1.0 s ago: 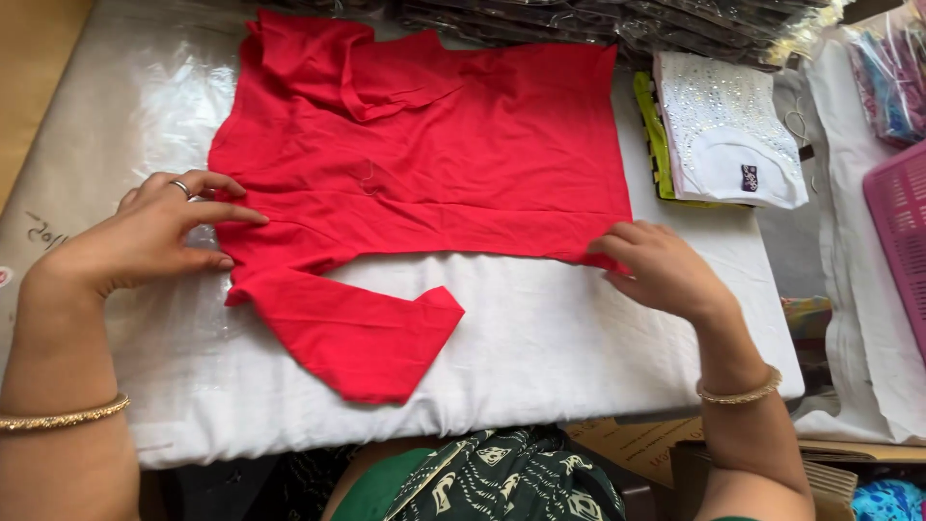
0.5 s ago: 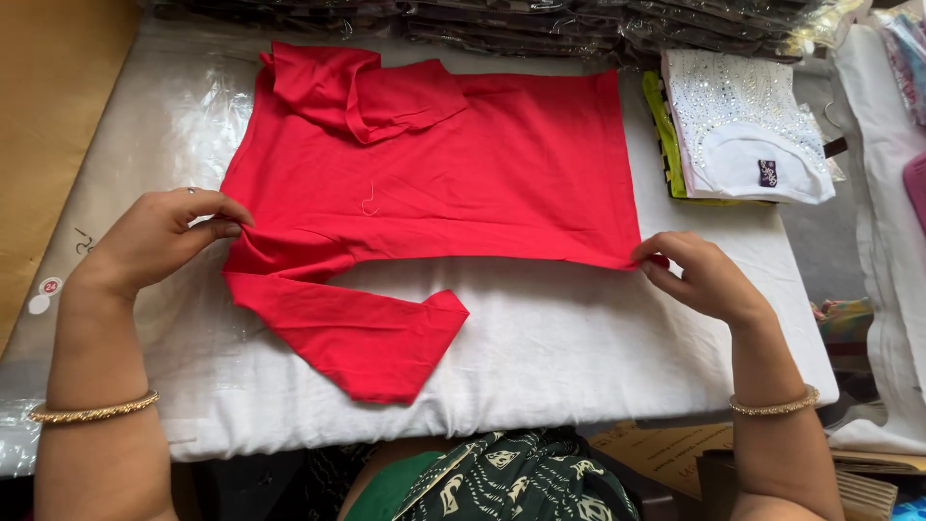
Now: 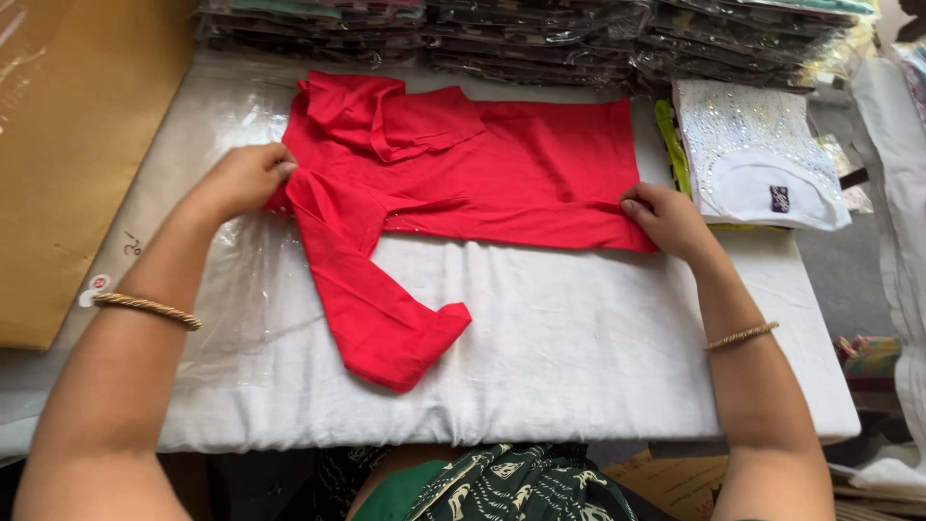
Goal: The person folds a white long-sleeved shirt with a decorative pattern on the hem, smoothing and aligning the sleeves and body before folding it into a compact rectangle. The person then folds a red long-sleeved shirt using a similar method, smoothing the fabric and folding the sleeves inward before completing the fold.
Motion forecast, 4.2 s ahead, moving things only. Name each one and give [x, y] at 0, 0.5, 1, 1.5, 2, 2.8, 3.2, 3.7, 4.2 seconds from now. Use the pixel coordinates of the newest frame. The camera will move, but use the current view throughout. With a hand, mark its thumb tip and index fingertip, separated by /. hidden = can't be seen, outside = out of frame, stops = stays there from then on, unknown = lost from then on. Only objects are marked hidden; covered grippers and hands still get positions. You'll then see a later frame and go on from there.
red long-sleeved shirt: [456, 171] [460, 181] [430, 179] [430, 178] [429, 170] [412, 176] [444, 163] [424, 173] [449, 175]
left hand: [290, 163]/[291, 164] [298, 184]/[303, 176] [293, 172]/[298, 152] [284, 188]/[288, 158] [278, 185]/[282, 147] [254, 145]/[255, 125] [326, 210]/[335, 202] [334, 223]/[358, 198] [347, 250]/[357, 196]
right hand: [626, 205]/[625, 199] [494, 342]/[459, 304] [461, 171]/[449, 143] [429, 122]/[431, 118] [460, 118]/[462, 94] [308, 200]/[286, 170] [510, 81]/[520, 73] [548, 18]/[554, 10] [601, 159]/[592, 154]

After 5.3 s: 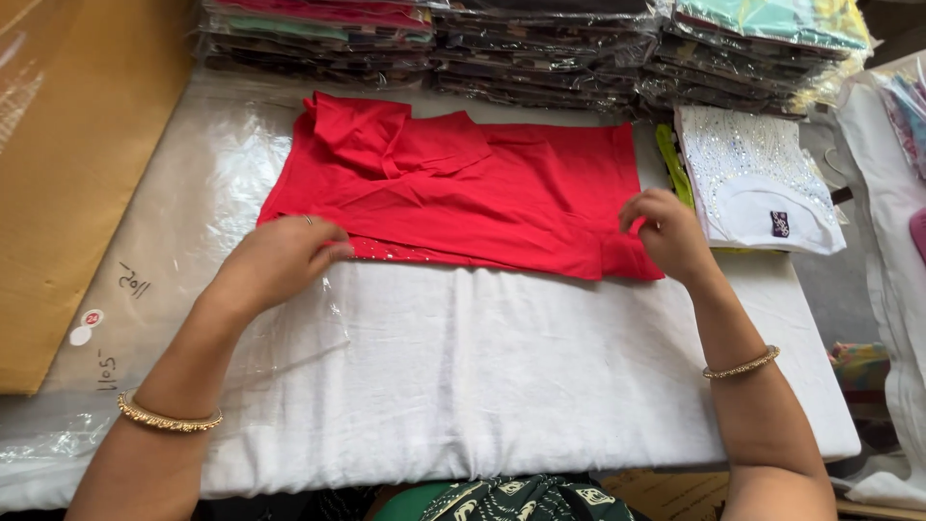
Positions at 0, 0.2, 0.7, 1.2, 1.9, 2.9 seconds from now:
red long-sleeved shirt: [460, 195] [462, 191] [460, 191] [469, 202] [463, 204] [443, 170]
left hand: [354, 263]/[349, 237] [364, 245]/[366, 211] [369, 262]/[375, 216] [371, 273]/[380, 224] [361, 197]/[359, 168] [309, 44]/[306, 39]
right hand: [642, 230]/[623, 230] [577, 248]/[571, 227] [590, 215]/[590, 197] [544, 252]/[544, 213] [544, 190]/[554, 150] [579, 129]/[582, 104]

